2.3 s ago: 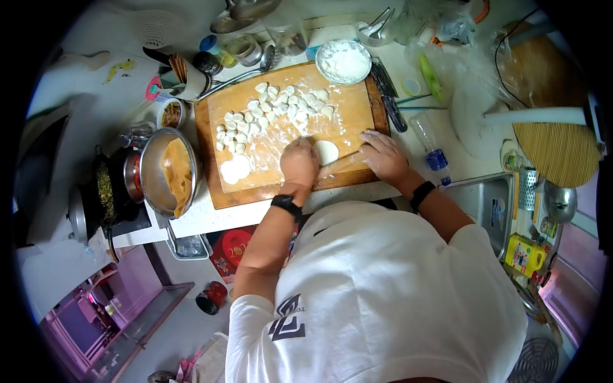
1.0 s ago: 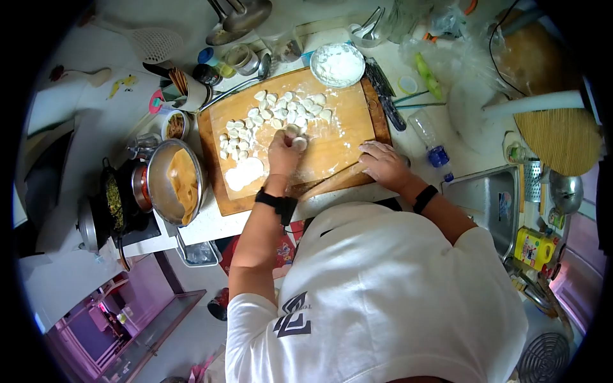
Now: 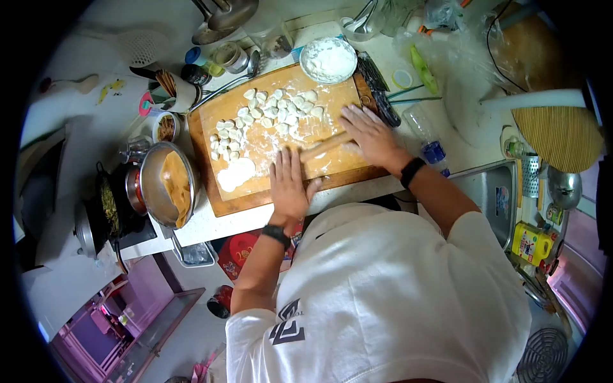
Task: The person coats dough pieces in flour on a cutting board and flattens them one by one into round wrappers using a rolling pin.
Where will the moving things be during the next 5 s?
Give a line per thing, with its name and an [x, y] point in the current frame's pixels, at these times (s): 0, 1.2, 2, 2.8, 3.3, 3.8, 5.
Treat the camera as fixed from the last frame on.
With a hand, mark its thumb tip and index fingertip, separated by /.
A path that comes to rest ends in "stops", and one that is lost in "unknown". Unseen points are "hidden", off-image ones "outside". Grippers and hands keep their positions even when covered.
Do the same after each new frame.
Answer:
wooden rolling pin: [325, 146] [335, 164] [318, 152] [326, 157] [321, 149] [310, 140] [330, 181]
white dough piece: hidden [320, 153] [243, 169] stops
left hand: [319, 179]/[295, 150] [310, 151]/[304, 154] [309, 175]/[284, 151] [320, 193]/[294, 161] [315, 178]/[287, 147] [305, 159]/[275, 135] [300, 146]/[291, 125]
right hand: [345, 142]/[342, 117] [360, 156]/[356, 150] [343, 140]/[337, 122] [349, 156]/[346, 126] [342, 143]/[341, 111] [334, 125]/[336, 97] [360, 168]/[357, 160]

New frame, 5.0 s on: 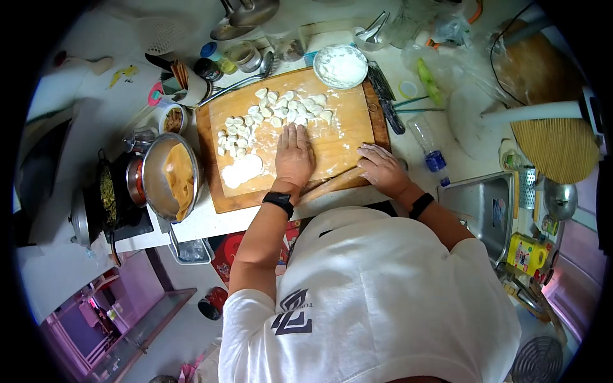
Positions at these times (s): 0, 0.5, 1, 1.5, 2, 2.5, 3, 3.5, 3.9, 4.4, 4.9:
wooden rolling pin: [335, 183] [335, 186] [347, 177] [335, 153] [340, 160] [334, 148] [326, 143] [330, 146] [329, 145] [346, 172] [335, 180]
white dough piece: hidden [297, 132] [329, 159] [326, 154] [326, 154] [326, 154] [326, 154] [326, 154] [326, 154] [330, 155] [297, 157]
left hand: [307, 148]/[300, 126] [295, 131]/[291, 125] [331, 174]/[327, 161] [323, 187]/[301, 156] [328, 204]/[311, 168] [322, 181]/[304, 149] [318, 167]/[296, 137] [317, 166]/[293, 139] [317, 163]/[291, 138] [312, 148]/[312, 147] [260, 159]/[250, 145]
right hand: [364, 172]/[362, 164] [369, 174]/[367, 166] [369, 172]/[366, 163] [357, 152]/[359, 124] [362, 158]/[361, 132] [355, 144]/[356, 116] [351, 129]/[353, 102] [355, 139]/[355, 111] [353, 136]/[353, 110] [371, 164]/[365, 155] [372, 167]/[367, 156]

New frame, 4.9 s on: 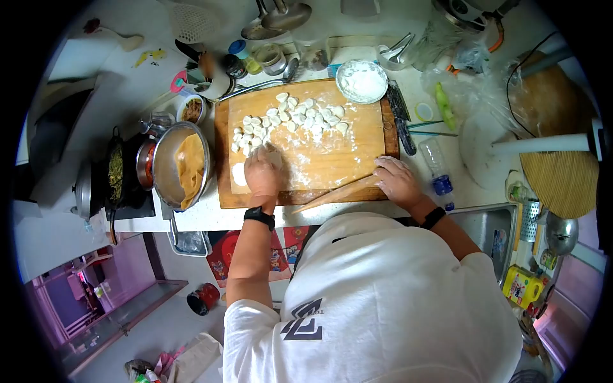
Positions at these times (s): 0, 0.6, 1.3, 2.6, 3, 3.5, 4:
wooden rolling pin: [343, 191] [346, 192] [350, 193] [347, 162] [349, 167] [346, 154] [338, 148]
white dough piece: [309, 164] [269, 163] stops
left hand: [272, 161]/[264, 146] [303, 146]/[300, 133] [312, 137]/[311, 129] [339, 191]/[316, 156] [339, 198]/[319, 161] [339, 181]/[314, 145] [331, 166]/[306, 135]

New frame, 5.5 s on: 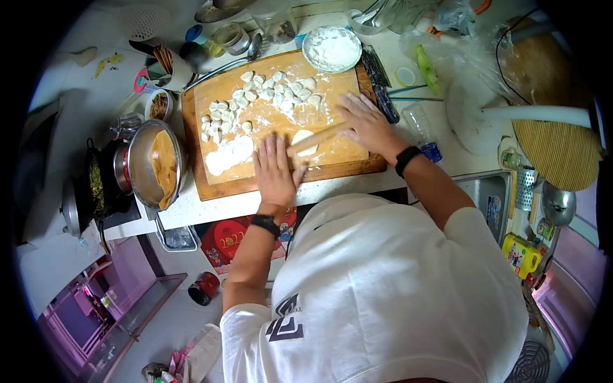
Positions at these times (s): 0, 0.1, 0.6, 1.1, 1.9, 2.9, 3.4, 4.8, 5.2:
wooden rolling pin: [318, 138] [307, 131] [307, 130] [329, 161] [322, 163] [329, 160] [323, 163] [323, 145] [316, 134]
white dough piece: [305, 143] [305, 143] [305, 143] [308, 143] [236, 149] stops
left hand: [303, 163]/[280, 137] [296, 149]/[269, 124] [301, 147]/[272, 123] [293, 137]/[288, 138] [272, 137]/[259, 119] [342, 51]/[340, 45] [312, 85]/[310, 84] [312, 180]/[289, 147] unknown
right hand: [342, 130]/[340, 108] [334, 114]/[334, 88] [334, 110]/[338, 86] [362, 152]/[358, 143] [362, 154]/[358, 143] [361, 156]/[361, 149] [362, 153]/[361, 147] [342, 146]/[343, 117] [337, 126]/[338, 100]

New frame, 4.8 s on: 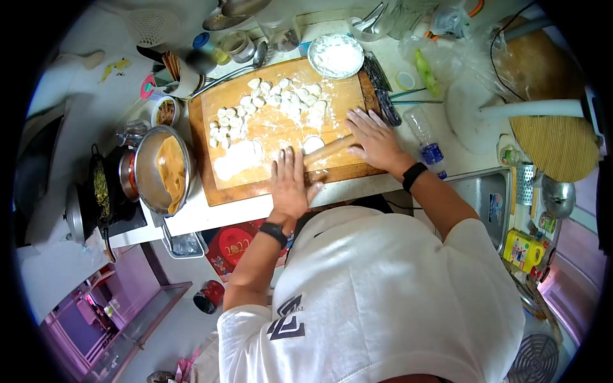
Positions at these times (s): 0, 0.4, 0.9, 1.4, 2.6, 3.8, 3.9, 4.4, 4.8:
wooden rolling pin: [329, 148] [323, 138] [333, 167] [341, 173] [333, 154] [334, 172] [333, 173] [332, 176] [337, 177]
white dough piece: [313, 146] [313, 146] [319, 148] [321, 152] [318, 149] [323, 150] [316, 151] [243, 154] [243, 154]
right hand: [348, 149]/[348, 121] [343, 130]/[343, 105] [358, 165]/[355, 155] [360, 169]/[359, 161] [354, 155]/[354, 128] [364, 164]/[362, 156] [364, 165]/[363, 157] [363, 169]/[361, 160] [367, 169]/[366, 163]

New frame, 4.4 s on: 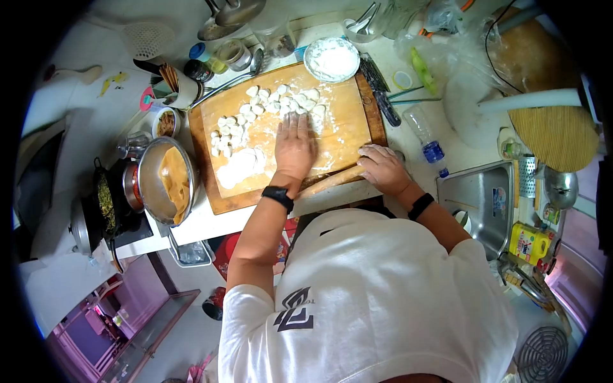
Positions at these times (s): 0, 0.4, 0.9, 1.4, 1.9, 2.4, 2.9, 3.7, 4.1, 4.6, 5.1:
wooden rolling pin: [334, 180] [339, 181] [338, 182] [329, 155] [330, 153] [323, 144] [316, 138] [318, 138] [317, 137] [317, 135] [327, 145]
white dough piece: hidden [303, 129] [303, 142] [315, 148] stops
left hand: [312, 139]/[302, 114] [323, 155]/[309, 128] [293, 137]/[290, 133] [313, 181]/[296, 158] [319, 184]/[295, 151] [313, 170]/[287, 140] [308, 157]/[281, 130] [311, 159]/[281, 131] [310, 155]/[280, 128] [307, 153]/[278, 128] [316, 173]/[291, 144]
right hand: [364, 171]/[363, 162] [369, 171]/[368, 165] [371, 168]/[369, 163] [357, 148]/[353, 134] [349, 145]/[346, 118] [346, 134]/[346, 106] [343, 125]/[343, 97] [344, 126]/[343, 99] [343, 123]/[343, 96] [343, 120]/[346, 93] [354, 138]/[352, 116]

